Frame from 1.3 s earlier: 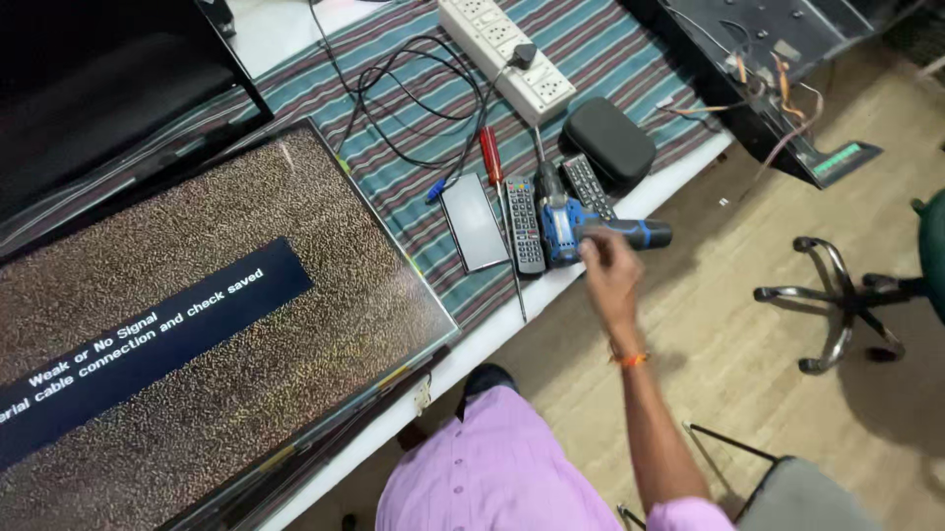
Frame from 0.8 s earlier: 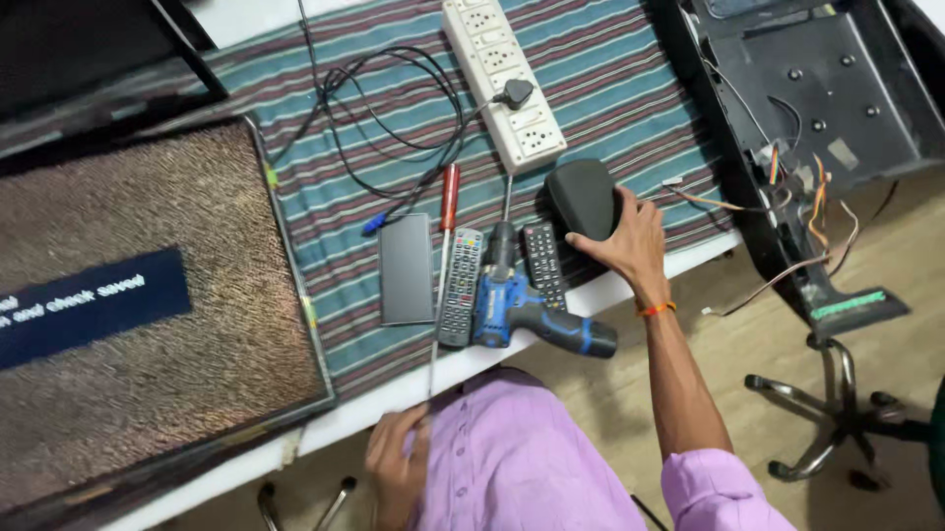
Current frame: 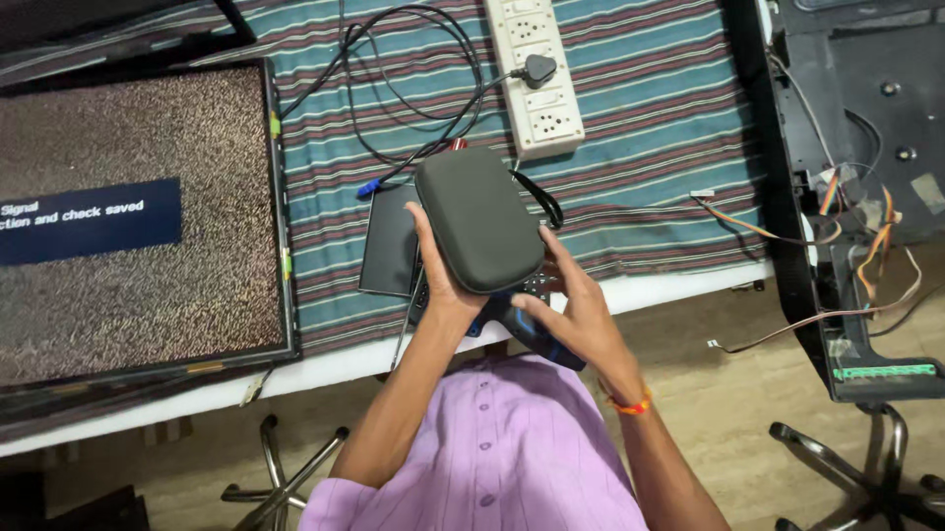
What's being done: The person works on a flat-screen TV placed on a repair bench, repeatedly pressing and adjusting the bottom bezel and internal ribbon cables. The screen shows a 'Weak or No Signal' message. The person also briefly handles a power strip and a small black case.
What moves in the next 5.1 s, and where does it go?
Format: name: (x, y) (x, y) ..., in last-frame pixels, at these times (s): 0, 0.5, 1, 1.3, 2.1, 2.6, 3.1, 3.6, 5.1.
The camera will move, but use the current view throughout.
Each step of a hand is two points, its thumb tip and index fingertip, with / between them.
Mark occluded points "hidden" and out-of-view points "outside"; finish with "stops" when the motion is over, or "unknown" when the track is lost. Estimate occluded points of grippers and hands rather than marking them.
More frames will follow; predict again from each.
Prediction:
black zippered case with red trim: (478, 218) (455, 287) (452, 312) (463, 331) (497, 369) (424, 306) (432, 286) (487, 258) (611, 233)
left hand: (408, 208)/(470, 183) (382, 257)/(459, 230) (394, 280)/(458, 261) (416, 295)/(475, 285) (454, 305)/(497, 292) (365, 277)/(409, 243) (379, 271)/(426, 231) (391, 268)/(441, 236) (569, 237)/(527, 199)
right hand: (520, 295)/(545, 225) (524, 258)/(517, 210) (537, 262)/(519, 258) (541, 255)/(537, 253) (445, 311)/(436, 300) (489, 399)/(467, 395) (460, 365)/(464, 278) (611, 234)/(566, 224) (590, 261)/(582, 248)

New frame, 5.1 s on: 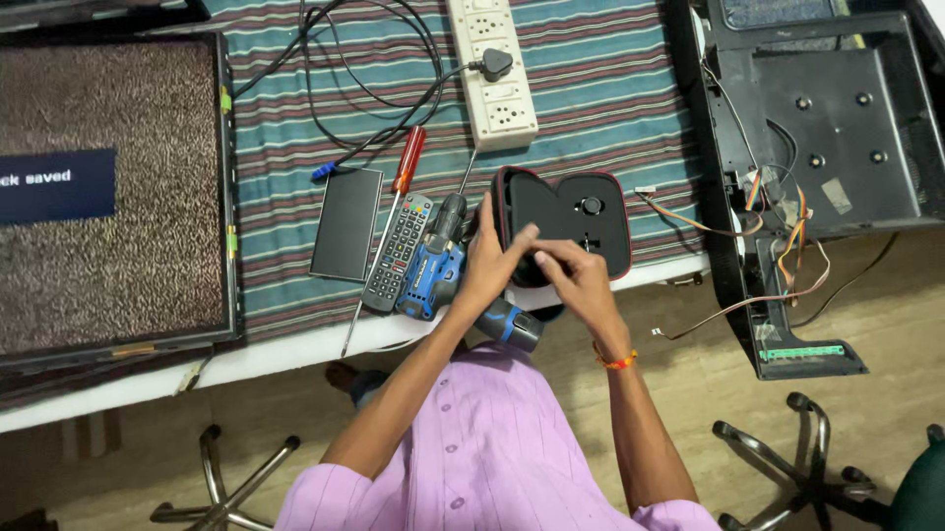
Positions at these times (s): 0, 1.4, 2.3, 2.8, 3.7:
small black and silver lens device: (589, 205) (491, 240) (445, 296) (428, 296) (451, 303)
left hand: (524, 230)/(485, 193) (489, 247)/(478, 215) (443, 299)/(449, 280) (413, 294)/(433, 278) (415, 287)/(430, 268)
right hand: (544, 252)/(537, 241) (509, 248)/(512, 227) (458, 310)/(444, 281) (550, 235)/(556, 214) (454, 326)/(439, 284)

